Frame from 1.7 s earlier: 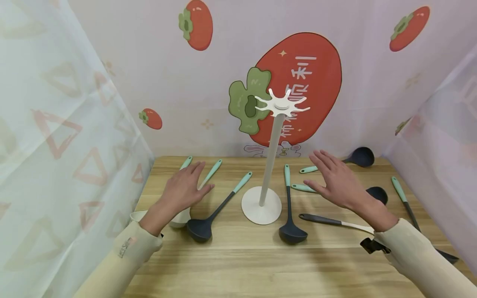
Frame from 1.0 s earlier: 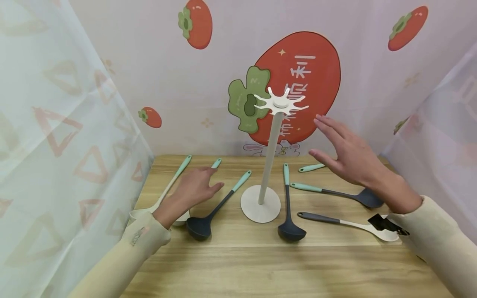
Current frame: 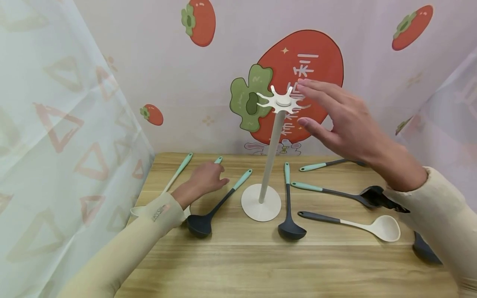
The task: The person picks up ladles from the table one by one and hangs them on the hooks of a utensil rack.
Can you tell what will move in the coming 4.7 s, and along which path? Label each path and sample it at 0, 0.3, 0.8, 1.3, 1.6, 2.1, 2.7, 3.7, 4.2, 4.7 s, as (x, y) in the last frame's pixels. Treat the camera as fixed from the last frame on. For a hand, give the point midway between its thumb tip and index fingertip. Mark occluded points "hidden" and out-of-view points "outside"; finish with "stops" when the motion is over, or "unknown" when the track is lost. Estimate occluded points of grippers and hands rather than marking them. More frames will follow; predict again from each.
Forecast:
dark ladle with mint handle: (222, 201) (222, 201) (222, 201) (222, 201) (222, 199) (222, 200) (222, 200) (223, 196) (224, 194) (223, 189)
left hand: (222, 178) (220, 181) (224, 184) (227, 187) (225, 190) (226, 191) (227, 190) (225, 189) stops
right hand: (295, 105) (287, 109) (278, 111) stops

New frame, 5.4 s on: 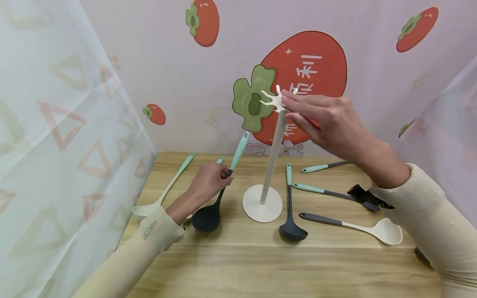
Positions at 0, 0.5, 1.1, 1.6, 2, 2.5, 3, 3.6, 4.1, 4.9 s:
dark ladle with mint handle: (226, 180) (227, 171) (227, 163) (227, 158) (227, 154) (232, 151) (236, 151) (243, 152) (248, 153) (253, 154)
left hand: (227, 179) (228, 171) (227, 165) (227, 160) (229, 156) (233, 154) (237, 155) (244, 157) (250, 158) (254, 160)

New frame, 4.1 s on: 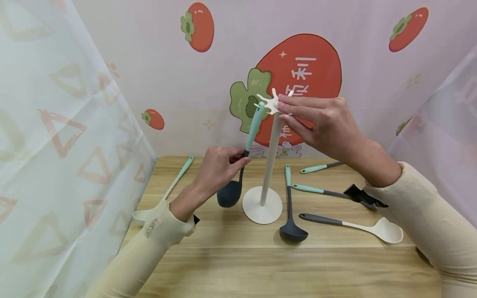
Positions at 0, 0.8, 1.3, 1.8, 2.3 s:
dark ladle with mint handle: (245, 155) (250, 156) (254, 156) stops
left hand: (247, 159) (251, 161) (254, 161) (249, 158) (233, 149)

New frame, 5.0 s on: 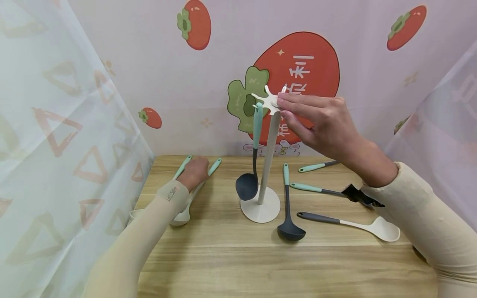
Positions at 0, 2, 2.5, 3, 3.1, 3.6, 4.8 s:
white ladle with mint handle: (196, 192) hidden (196, 185) (194, 184) (193, 184) (192, 184) (195, 178)

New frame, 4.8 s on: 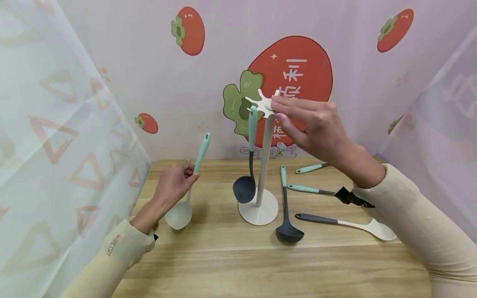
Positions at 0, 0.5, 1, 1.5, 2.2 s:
white ladle with mint handle: (192, 181) (198, 168) (205, 154) (218, 145) hidden
left hand: (194, 174) (200, 163) (208, 151) (219, 144) unknown

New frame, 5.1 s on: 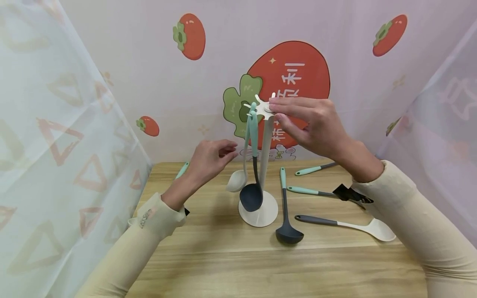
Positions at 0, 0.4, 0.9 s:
left hand: (234, 151) (223, 151) unknown

